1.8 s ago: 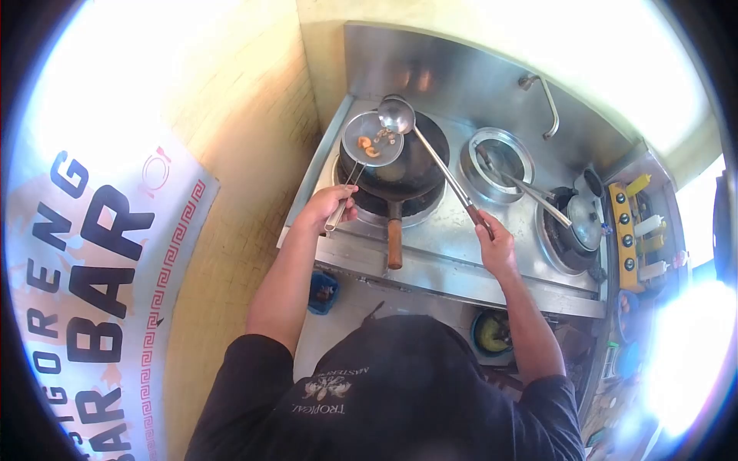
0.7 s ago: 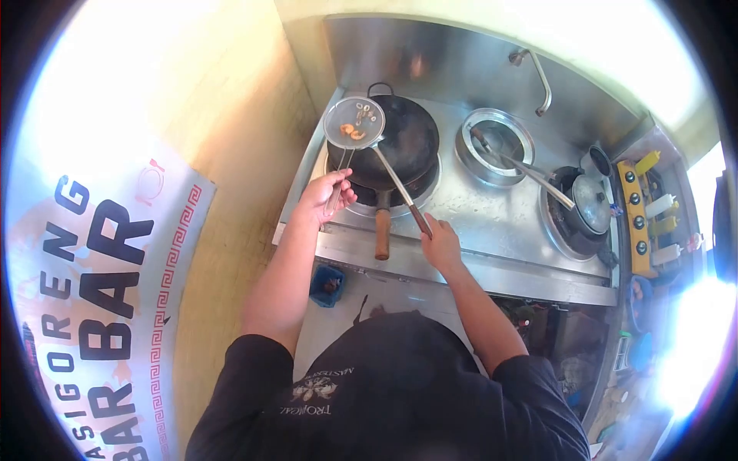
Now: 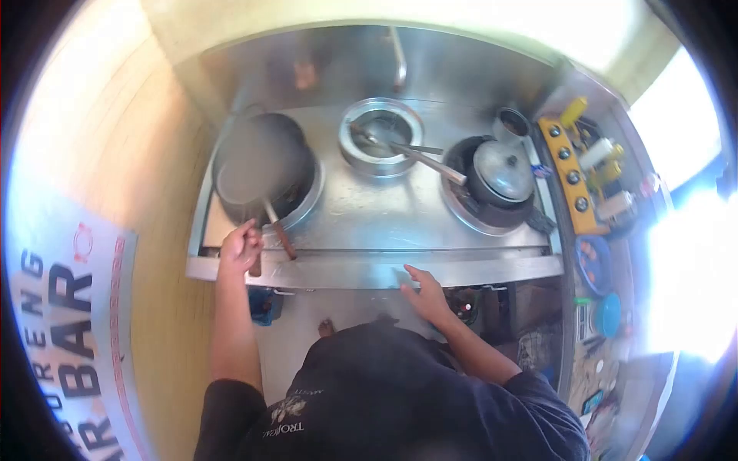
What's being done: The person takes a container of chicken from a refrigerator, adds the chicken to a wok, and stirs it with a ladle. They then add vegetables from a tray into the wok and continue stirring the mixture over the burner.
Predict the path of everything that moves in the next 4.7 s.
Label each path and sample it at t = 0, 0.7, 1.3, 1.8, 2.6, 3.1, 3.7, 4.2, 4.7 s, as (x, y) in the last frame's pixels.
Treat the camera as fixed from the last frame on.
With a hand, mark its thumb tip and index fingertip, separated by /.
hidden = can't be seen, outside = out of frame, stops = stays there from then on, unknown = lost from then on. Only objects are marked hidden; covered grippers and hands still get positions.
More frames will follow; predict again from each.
wire mesh strainer with shrimp: (246, 179) (498, 133) (528, 119) (507, 123) stops
left hand: (252, 219)/(256, 222) (487, 177)/(492, 179) (486, 189)/(487, 193) (315, 300)/(310, 301) (303, 289)/(300, 290) (305, 290)/(304, 290) (303, 417)/(303, 416) outside/(296, 455) outside
right hand: (404, 285)/(409, 265) (495, 205)/(470, 220) (527, 145)/(529, 152) (528, 140)/(522, 155) (503, 262)/(495, 283) (489, 278)/(483, 296) (315, 383)/(325, 380) (205, 394)/(218, 388) outside

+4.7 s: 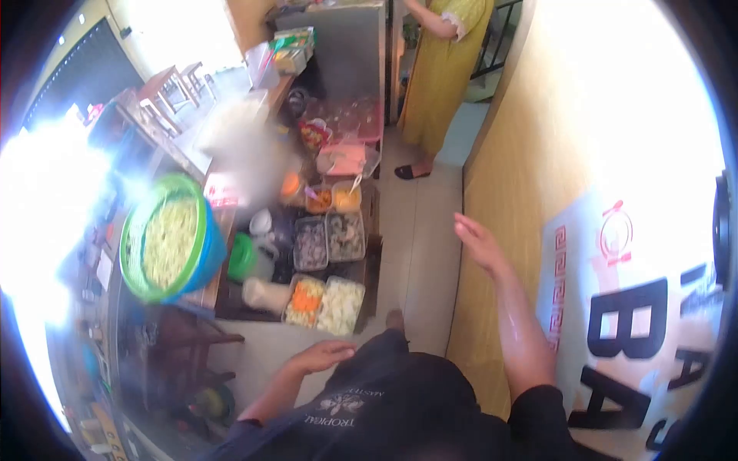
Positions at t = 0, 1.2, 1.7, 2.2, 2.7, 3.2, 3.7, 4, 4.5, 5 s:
green plastic chicken container: hidden hidden hidden (399, 37) (379, 71) (336, 337) (300, 449) outside outside outside
green plastic lid: hidden hidden hidden (399, 36) (377, 69) (332, 338) (296, 452) outside outside (157, 447)
left hand: (352, 351)/(355, 346) (372, 193)/(371, 204) (408, 166)/(408, 176) (405, 66)/(397, 76) (369, 76)/(329, 76) (305, 381)/(287, 373) outside/(273, 455) outside outside outside
right hand: (458, 225)/(455, 216) (359, 16)/(359, 21) (350, 27)/(353, 30) (420, 35)/(419, 37) (405, 53)/(393, 53) (300, 310)/(279, 302) outside outside (107, 451)/(106, 446) (145, 432)/(146, 432)

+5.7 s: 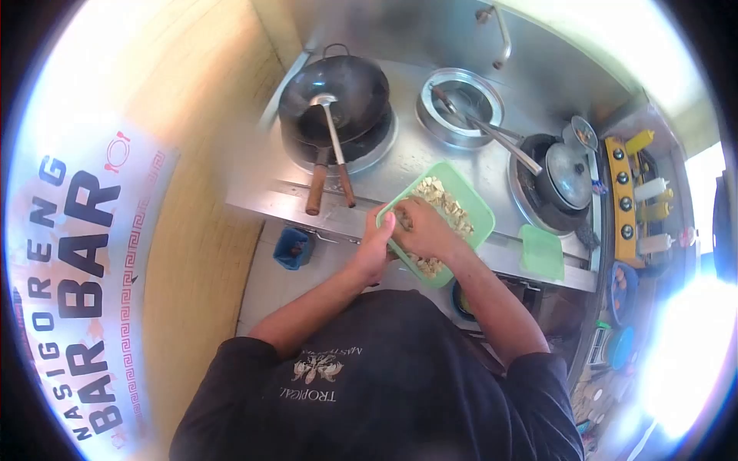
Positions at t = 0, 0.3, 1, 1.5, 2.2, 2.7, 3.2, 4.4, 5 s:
steel ladle with wooden grip: (334, 138) (334, 138) (334, 138) (334, 138) (334, 138) (334, 138) (334, 138) (334, 138) (344, 115)
green plastic chicken container: (436, 224) (392, 210) (365, 175) (358, 178) (337, 172) (331, 163) (329, 160) (223, 296) (235, 322)
handful of chicken pieces: hidden hidden hidden hidden (345, 164) (339, 135) (336, 139) (315, 122) (315, 122)
left hand: (385, 209)/(391, 203) (341, 192)/(349, 185) (310, 166)/(320, 159) (309, 178)/(315, 167) (290, 174)/(297, 166) (288, 164)/(294, 157) (284, 163)/(289, 158) (195, 329)/(201, 308) (217, 354)/(221, 334)
right hand: (393, 222)/(396, 203) (342, 209)/(344, 202) (359, 201)/(354, 184) (379, 201)/(376, 179) (336, 167)/(339, 162) (321, 130)/(326, 142) (315, 134)/(323, 143) (342, 138)/(352, 125) (376, 140)/(370, 124)

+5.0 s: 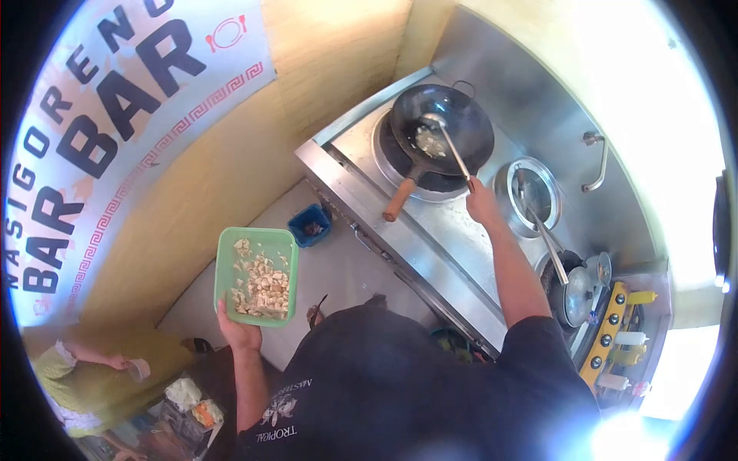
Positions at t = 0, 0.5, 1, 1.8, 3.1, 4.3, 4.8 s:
steel ladle with wooden grip: (453, 151) (481, 175) (470, 156) (470, 158) (471, 151) (437, 155) (437, 155)
green plastic chicken container: (256, 275) (274, 264) (268, 280) hidden hidden (243, 289) (361, 310)
green plastic lid: (539, 331) (539, 331) (539, 331) (539, 331) (539, 331) (539, 331) (538, 354)
left hand: (219, 297)/(232, 278) (238, 289)/(248, 267) (236, 306)/(242, 286) unknown
right hand: (474, 191)/(474, 175) (520, 218)/(512, 202) (503, 194)/(497, 178) (505, 199)/(500, 186) (504, 189)/(501, 175) (507, 347)/(515, 348) (524, 370)/(525, 369)

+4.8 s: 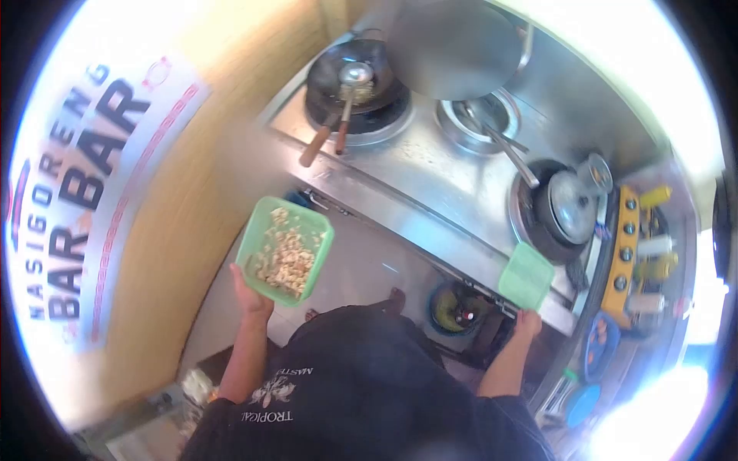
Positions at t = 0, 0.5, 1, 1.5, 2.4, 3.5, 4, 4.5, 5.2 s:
green plastic chicken container: (285, 249) (231, 271) (160, 323) (133, 320) (143, 425) outside hidden hidden hidden
green plastic lid: (526, 277) (342, 213) (184, 302) (144, 315) (150, 424) outside hidden hidden hidden
grey refrigerator door: hidden hidden hidden outside outside (150, 452) (162, 459) hidden hidden
left hand: (229, 261)/(253, 244) (182, 277)/(208, 265) (142, 345)/(151, 325) (136, 342)/(141, 343) (144, 426)/(153, 430) outside outside unknown
right hand: (530, 305)/(532, 304) (360, 245)/(358, 224) (163, 283)/(163, 276) (122, 290)/(124, 287) (128, 417)/(135, 423) (108, 442)/(111, 445) (110, 439)/(112, 439) outside (159, 403)/(169, 410)

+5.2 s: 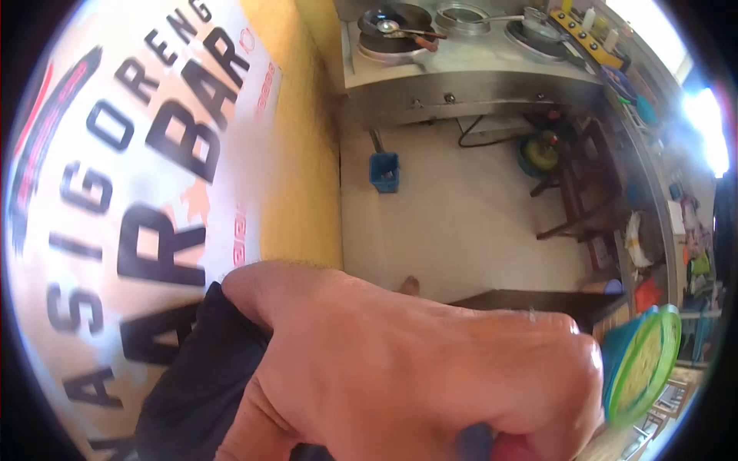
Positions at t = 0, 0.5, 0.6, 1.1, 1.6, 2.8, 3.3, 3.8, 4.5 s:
steel ladle with wooden grip: (409, 31) (409, 31) (409, 31) (409, 15) (416, 12) (417, 13) (412, 9) (426, 13) (419, 13)
left hand: (190, 457)/outside (333, 36)/(369, 36) (331, 49)/(364, 50) (415, 137)/(416, 150) (403, 112)/(404, 129) (417, 155)/(419, 169) (415, 148)/(417, 158) (413, 152)/(414, 163) (407, 153)/(410, 163)
right hand: (517, 335)/(536, 319) (439, 25)/(444, 24) (435, 16)/(443, 19) (440, 27)/(438, 26) (456, 18)/(445, 12) (458, 14)/(445, 12) (451, 10)/(439, 7) (467, 12)/(460, 10) (455, 12)/(444, 8)

